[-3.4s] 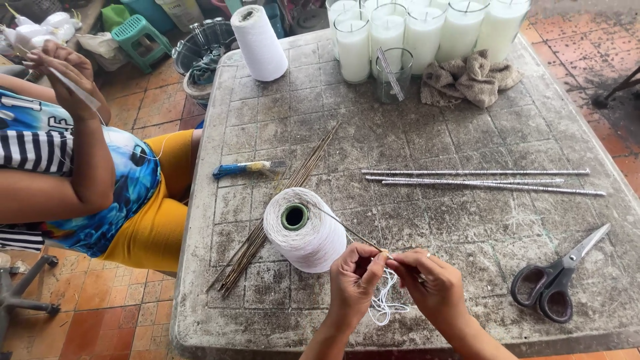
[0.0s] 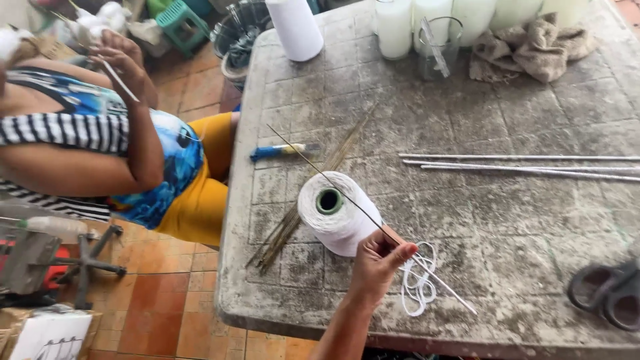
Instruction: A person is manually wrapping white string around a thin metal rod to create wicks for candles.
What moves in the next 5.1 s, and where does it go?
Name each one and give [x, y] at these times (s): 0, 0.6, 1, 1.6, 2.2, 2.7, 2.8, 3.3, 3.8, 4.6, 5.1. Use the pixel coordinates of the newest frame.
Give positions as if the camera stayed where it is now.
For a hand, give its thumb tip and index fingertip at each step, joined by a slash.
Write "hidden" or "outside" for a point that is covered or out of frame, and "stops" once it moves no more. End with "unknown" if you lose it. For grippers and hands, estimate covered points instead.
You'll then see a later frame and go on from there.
thin rod partly wrapped in string: [374, 221] [375, 221] [390, 234] [412, 236] [413, 232] [413, 235] [408, 228] [421, 238] [416, 244] [410, 234] [410, 234]
left hand: [410, 248]/[401, 252] [410, 247]/[401, 251] [402, 238]/[391, 248] [415, 245]/[419, 237] [417, 246]/[417, 244] [419, 250]/[422, 249] [421, 249]/[424, 248] [427, 250]/[429, 243] [424, 251]/[420, 250] [417, 248]/[415, 246] [421, 249]/[425, 247]

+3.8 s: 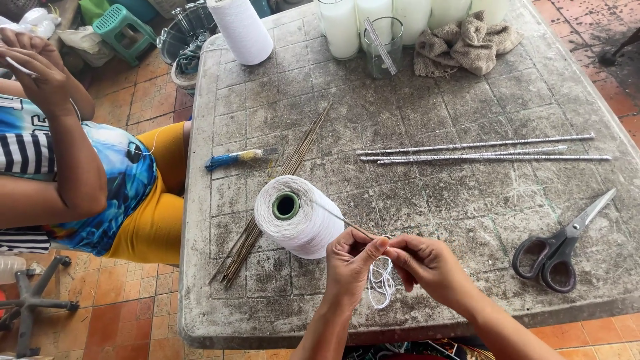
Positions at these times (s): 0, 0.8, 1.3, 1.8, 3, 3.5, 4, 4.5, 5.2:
loose length of white string: [381, 281] [380, 276] [380, 276] [379, 280] [379, 279] [381, 276] [381, 274] [384, 264] [383, 265]
left hand: [386, 245]/[382, 245] [380, 243]/[378, 242] [382, 245]/[387, 241] [385, 242]/[384, 242] [384, 247]/[390, 235] [387, 253]/[387, 248] [383, 250]/[372, 256] [379, 251]/[372, 250] [384, 250]/[385, 245]
right hand: [391, 254]/[385, 267] [395, 255]/[385, 234] [401, 253]/[400, 256] [392, 260]/[391, 255] [392, 259]/[395, 260] [399, 253]/[390, 269] [391, 263]/[382, 274] [398, 264]/[391, 286] [395, 258]/[399, 280]

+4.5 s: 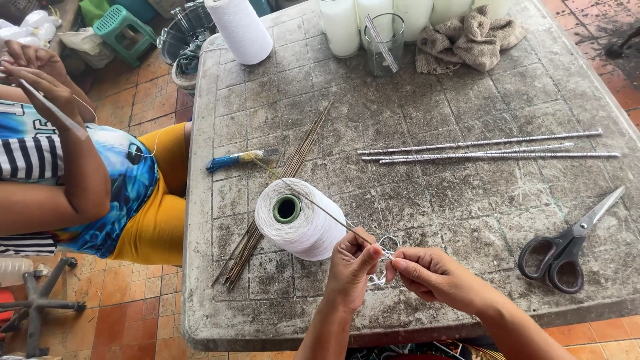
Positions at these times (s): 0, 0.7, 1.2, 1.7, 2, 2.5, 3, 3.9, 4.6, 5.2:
thin rod partly wrapped in string: [370, 243] [371, 244] [374, 241] [384, 237] [376, 237] [372, 242] [371, 244] [372, 243] outside [405, 267]
loose length of white string: [383, 264] [382, 265] [382, 262] [386, 262] [384, 264] [381, 265] [378, 268] [378, 267] [346, 264] [292, 315]
left hand: [378, 251]/[371, 250] [383, 250]/[384, 245] [378, 251]/[377, 245] [384, 246]/[386, 236] [385, 247]/[386, 242] [384, 249]/[375, 252] [372, 253]/[375, 243] [380, 248]/[381, 246] [306, 272]/[306, 282] outside/[337, 283]
right hand: [397, 264]/[390, 286] [395, 258]/[399, 280] [399, 260]/[398, 273] [398, 254]/[397, 251] [395, 258]/[390, 258] [388, 261]/[387, 271] [395, 259]/[391, 278] [390, 260]/[387, 266] [537, 167]/[544, 148] [422, 287]/[412, 272]

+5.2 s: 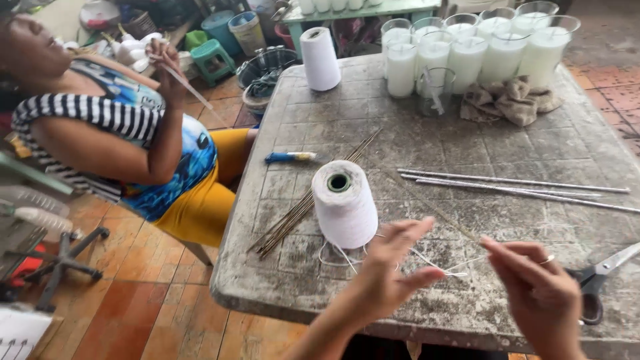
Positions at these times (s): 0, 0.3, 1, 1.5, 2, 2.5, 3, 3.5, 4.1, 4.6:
thin rod partly wrapped in string: [480, 243] [469, 257] [496, 257] [472, 249] [465, 248] [460, 247] [464, 247] [461, 254] [457, 256] [459, 265]
loose length of white string: [365, 260] [380, 263] [379, 271] [394, 264] [394, 263] [393, 260] [397, 259] [397, 259] [393, 259] [387, 257]
left hand: [440, 277]/[431, 222] [476, 279]/[483, 253] [487, 263]/[493, 258] [475, 258]/[481, 253] [470, 256]/[476, 250] [463, 250]/[469, 248] [464, 253]/[471, 250] [468, 261]/[474, 254] [462, 262]/[464, 255] [460, 270]/[465, 263]
right hand: [490, 265]/[487, 246] [484, 272]/[476, 256] [500, 267]/[486, 277] [481, 270]/[471, 273] [475, 271]/[467, 262] [473, 270]/[459, 271] [473, 269]/[473, 262] [477, 268]/[464, 280] [473, 268]/[461, 282] [468, 278]/[459, 284]

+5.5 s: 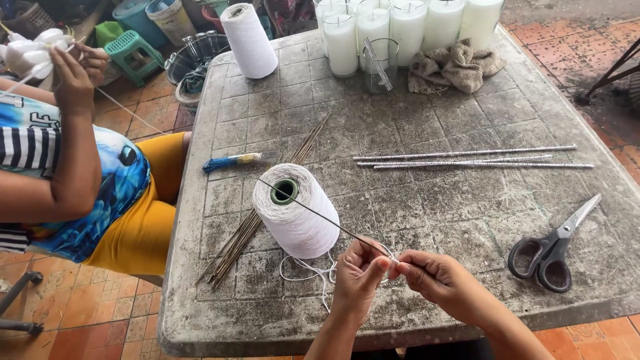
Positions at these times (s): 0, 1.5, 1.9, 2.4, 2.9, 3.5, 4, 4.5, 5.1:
left hand: [387, 264]/[385, 262] [392, 260]/[396, 251] [393, 263]/[396, 256] [387, 256]/[390, 247] [386, 253]/[383, 251] [392, 256]/[392, 253] [387, 254]/[390, 248] [383, 253]/[388, 246] [391, 257]/[394, 261]
right hand: [398, 269]/[393, 283] [400, 264]/[400, 258] [407, 265]/[400, 285] [401, 262]/[397, 265] [397, 255]/[395, 246] [401, 261]/[400, 253] [430, 276]/[419, 256] unknown

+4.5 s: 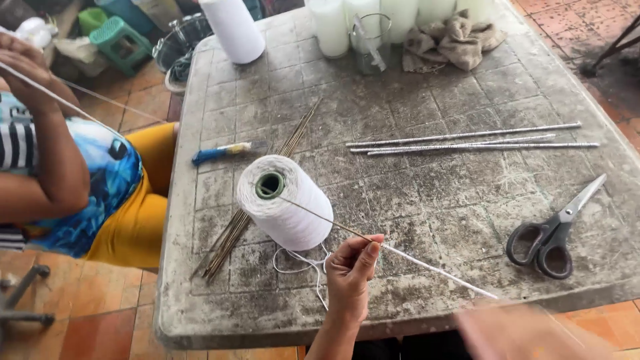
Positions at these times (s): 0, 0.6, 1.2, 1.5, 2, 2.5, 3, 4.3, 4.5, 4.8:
thin rod partly wrapped in string: [382, 245] [387, 240] [399, 250] [403, 250] [404, 252] [397, 250] [393, 253] stops
left hand: [377, 248]/[382, 239] [385, 252]/[389, 256] [398, 265]/[403, 270] [392, 259]/[402, 230] [403, 260]/[408, 257] [401, 257]/[398, 257] [399, 256]/[385, 257] [387, 256]/[396, 247] [387, 256]/[387, 258] [382, 259]/[390, 237]

